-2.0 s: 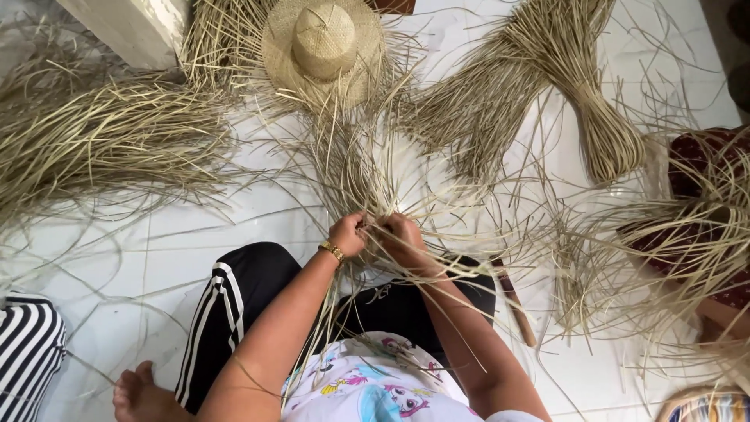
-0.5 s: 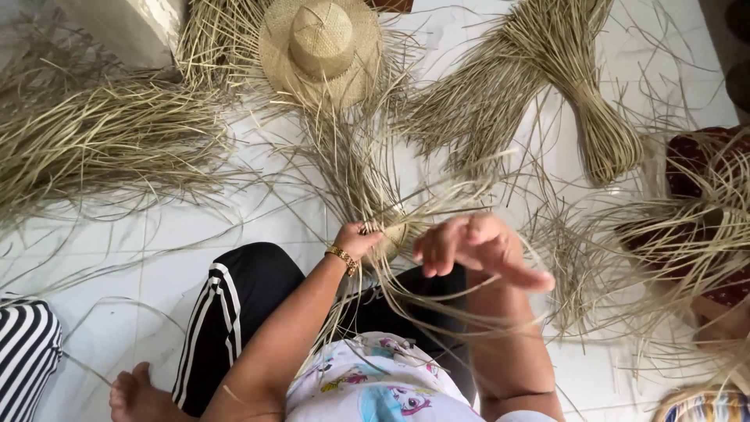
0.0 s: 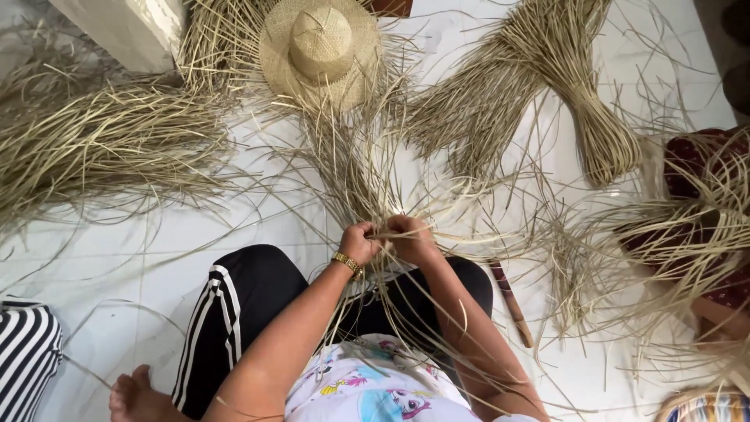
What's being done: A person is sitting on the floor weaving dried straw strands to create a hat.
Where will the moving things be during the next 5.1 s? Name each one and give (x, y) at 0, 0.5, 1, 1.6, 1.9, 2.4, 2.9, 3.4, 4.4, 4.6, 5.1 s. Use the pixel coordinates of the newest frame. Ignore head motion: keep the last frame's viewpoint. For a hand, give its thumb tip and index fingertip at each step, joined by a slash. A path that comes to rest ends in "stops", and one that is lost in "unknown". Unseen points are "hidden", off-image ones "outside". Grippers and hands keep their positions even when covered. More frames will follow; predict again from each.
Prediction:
left hand: (384, 237)/(382, 232) (373, 256)/(366, 257) (395, 248)/(392, 255) (390, 228)/(387, 222) (378, 245)/(375, 247) (352, 245)/(347, 248) (376, 249)/(355, 257) (367, 236)/(367, 233) (362, 233)/(362, 233) (363, 231)/(366, 232) (370, 235)/(370, 234)
right hand: (385, 234)/(383, 227) (370, 253)/(369, 255) (404, 229)/(415, 243) (386, 249)/(380, 254) (379, 256)/(375, 260) (379, 258)/(377, 264) (386, 252)/(377, 261) (387, 239)/(383, 244) (398, 242)/(386, 228) (378, 256)/(364, 235) (374, 244)/(377, 228)

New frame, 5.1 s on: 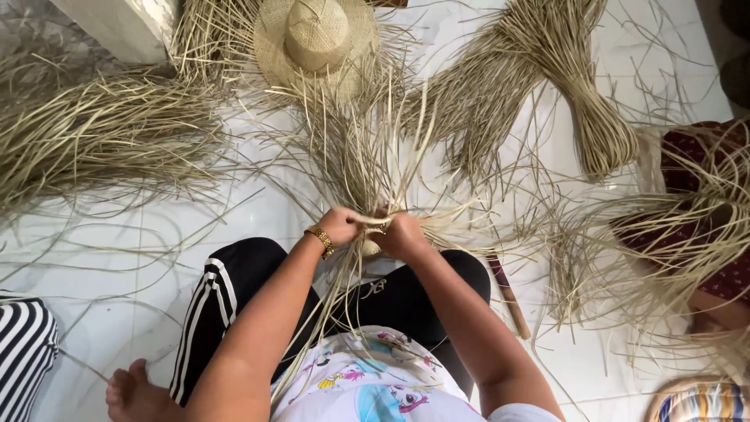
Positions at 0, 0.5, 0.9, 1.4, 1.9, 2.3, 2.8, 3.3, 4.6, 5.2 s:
right hand: (371, 237)/(374, 221) (380, 221)/(381, 226) (369, 223)/(381, 222) (379, 225)/(385, 224) (389, 233)/(386, 227) (382, 229)/(387, 231) (379, 240)/(386, 239) (381, 236)/(388, 237) (373, 239)/(381, 219) (381, 221)/(378, 216)

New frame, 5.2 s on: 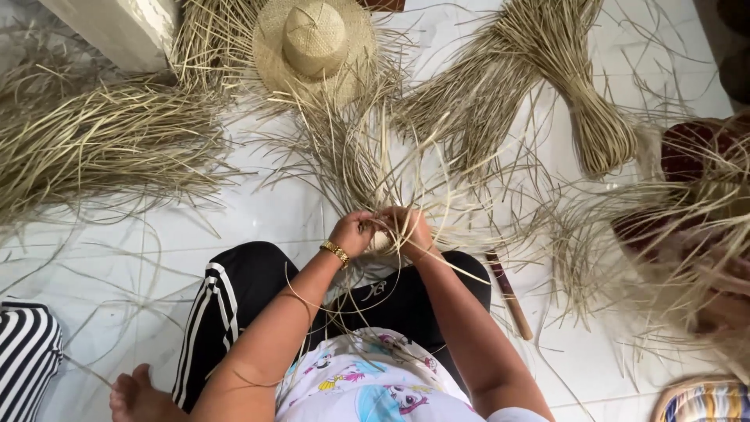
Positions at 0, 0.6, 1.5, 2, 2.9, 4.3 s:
partly woven straw hat with loose strands: (380, 236) (378, 236) (392, 242) (394, 246) (390, 247) (390, 195)
left hand: (374, 227)/(376, 223) (376, 229)/(374, 229) (391, 240)/(375, 252) (400, 257)/(381, 261) (397, 258)/(383, 254) (412, 194)/(378, 192)
right hand: (379, 222)/(376, 217) (374, 237)/(379, 232) (395, 248)/(399, 245) (404, 241)/(407, 243) (391, 244)/(394, 242) (347, 241)/(388, 187)

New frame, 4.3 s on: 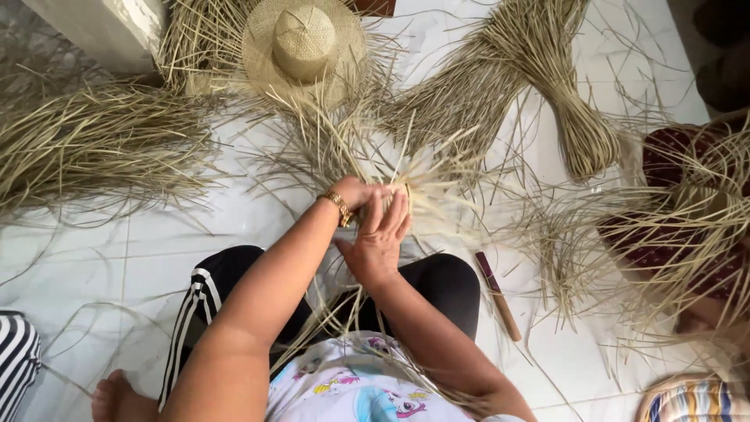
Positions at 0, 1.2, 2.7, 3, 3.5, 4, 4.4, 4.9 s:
partly woven straw hat with loose strands: (381, 197) (340, 180) (401, 263) (387, 276) (386, 277) (373, 277) (367, 274) (379, 275)
left hand: (403, 196)/(369, 195) (319, 157)/(294, 184) (421, 298)/(399, 282) (382, 282)/(354, 299) (386, 309)/(367, 309) (358, 274)/(343, 306) (375, 283)/(360, 300) (379, 296)/(361, 307)
right hand: (338, 243)/(379, 190) (444, 210)/(448, 208) (380, 310)/(381, 311) (391, 319)/(397, 315) (398, 225)/(414, 223) (723, 43)/(735, 68) (383, 373)/(376, 358) (401, 249)/(401, 250)

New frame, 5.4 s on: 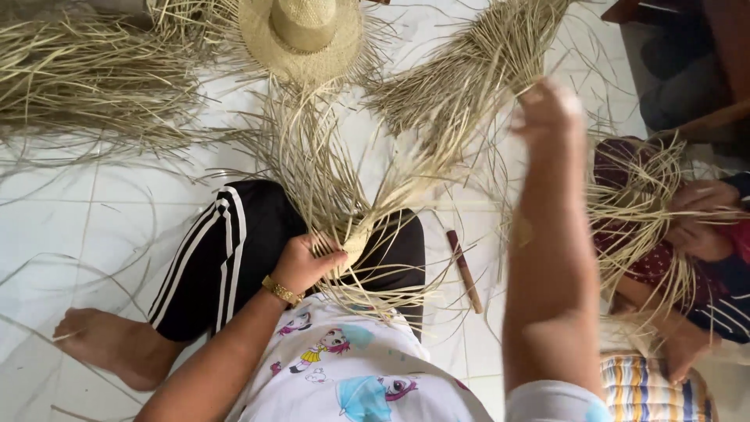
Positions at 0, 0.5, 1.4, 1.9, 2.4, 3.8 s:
partly woven straw hat with loose strands: (349, 243) (355, 232) (364, 243) (362, 244) (362, 240) (364, 248)
left hand: (351, 250)/(334, 257) (353, 240)/(332, 239) (381, 264)/(356, 251) (374, 246)/(342, 265) (361, 221)/(338, 238) (353, 265)/(344, 268)
right hand: (537, 83)/(532, 82) (381, 266)/(371, 267) (373, 250)/(364, 252) (365, 278)/(356, 281) (361, 255)/(357, 268) (363, 261)/(357, 281)

